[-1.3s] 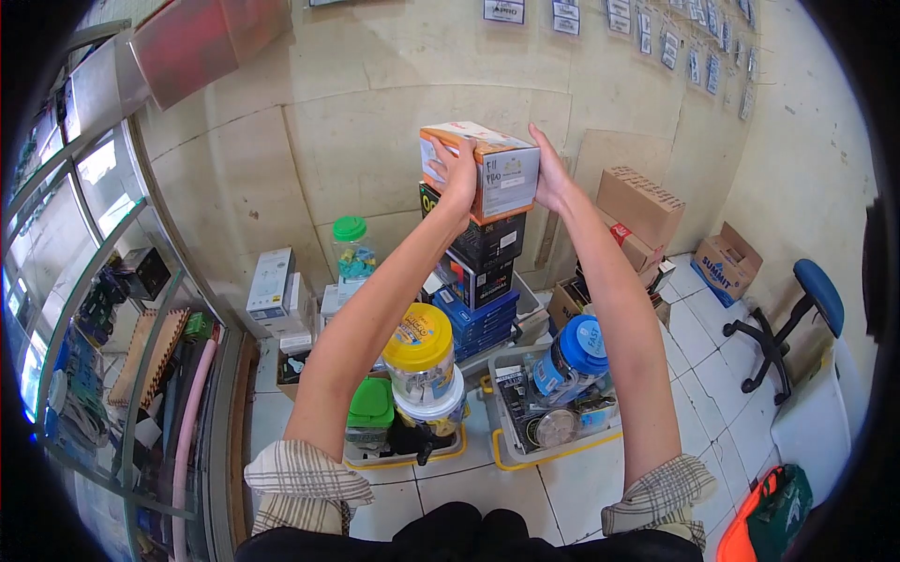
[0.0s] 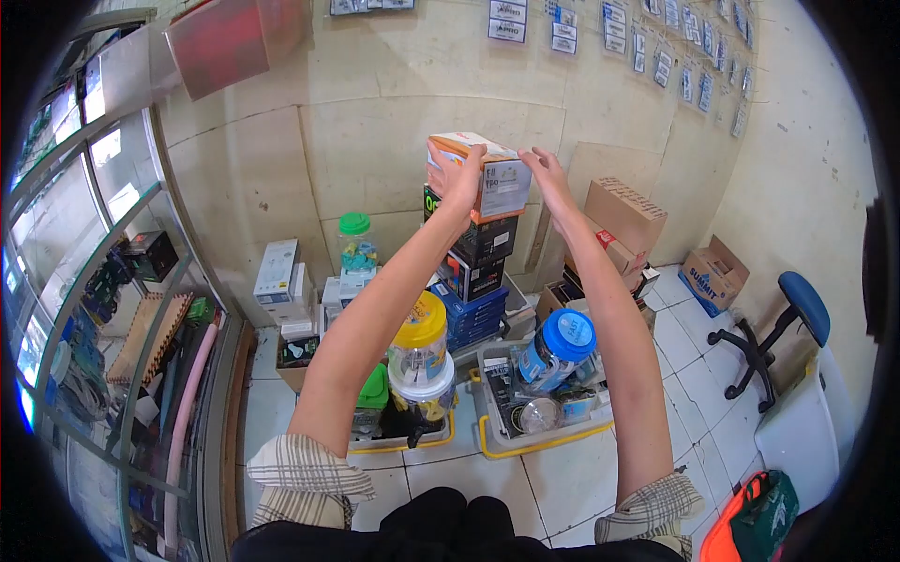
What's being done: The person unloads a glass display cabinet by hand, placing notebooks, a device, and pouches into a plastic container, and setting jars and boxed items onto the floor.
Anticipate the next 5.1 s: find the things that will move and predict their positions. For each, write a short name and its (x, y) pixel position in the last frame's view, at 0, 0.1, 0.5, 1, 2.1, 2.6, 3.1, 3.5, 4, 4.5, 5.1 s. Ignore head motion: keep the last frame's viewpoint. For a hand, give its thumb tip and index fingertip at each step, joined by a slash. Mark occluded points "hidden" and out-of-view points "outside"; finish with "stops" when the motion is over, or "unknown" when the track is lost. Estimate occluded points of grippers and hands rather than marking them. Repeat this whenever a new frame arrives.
black OG product box: (150, 256) (150, 256) (150, 256) (150, 256) (150, 256) (150, 256) (147, 252) (151, 253) (161, 264) (184, 290) (239, 316)
left hand: (484, 145)/(423, 140) (485, 147)/(423, 142) (479, 185)/(417, 149) (313, 455)/(316, 442) (176, 424)/(172, 413) (128, 304)/(120, 294) (147, 268)/(135, 262) (147, 266)/(140, 264) (147, 280)/(146, 277) (160, 307)/(161, 297) (189, 326)/(203, 305)
right hand: (523, 152)/(534, 151) (524, 152)/(540, 150) (551, 191)/(568, 170) (490, 481)/(484, 480) (213, 383)/(210, 379) (157, 277)/(159, 256) (149, 269)/(161, 225) (149, 271)/(157, 234) (159, 296)/(165, 251) (172, 341)/(175, 292) (217, 333)/(240, 295)

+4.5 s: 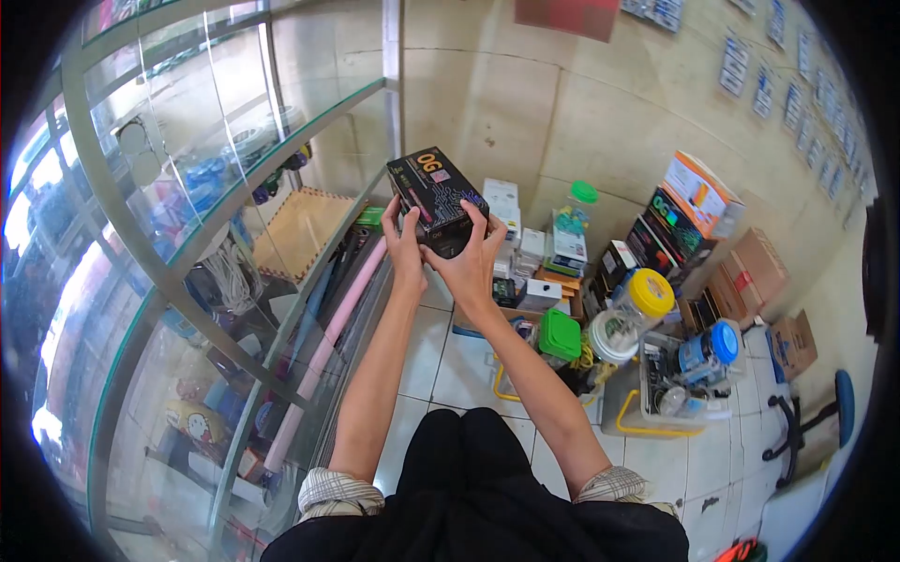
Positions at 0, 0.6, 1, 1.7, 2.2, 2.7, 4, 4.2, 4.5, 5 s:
black OG product box: (437, 198) (524, 246) (569, 288) (575, 319) (575, 323) stops
left hand: (412, 208)/(401, 196) (486, 241)/(477, 222) (545, 283)/(534, 260) (563, 316)/(558, 296) (571, 320)/(561, 299) (571, 323)/(556, 303) (576, 328)/(556, 305) (569, 327)/(551, 304) (490, 343)/(483, 324) (353, 314)/(332, 293)
right hand: (426, 249)/(471, 201) (555, 260)/(565, 231) (607, 308)/(608, 281) (607, 340)/(607, 324) (605, 346)/(611, 332) (605, 349)/(612, 338) (604, 355)/(619, 343) (603, 371)/(620, 358) (539, 390)/(538, 383) (366, 284)/(359, 279)

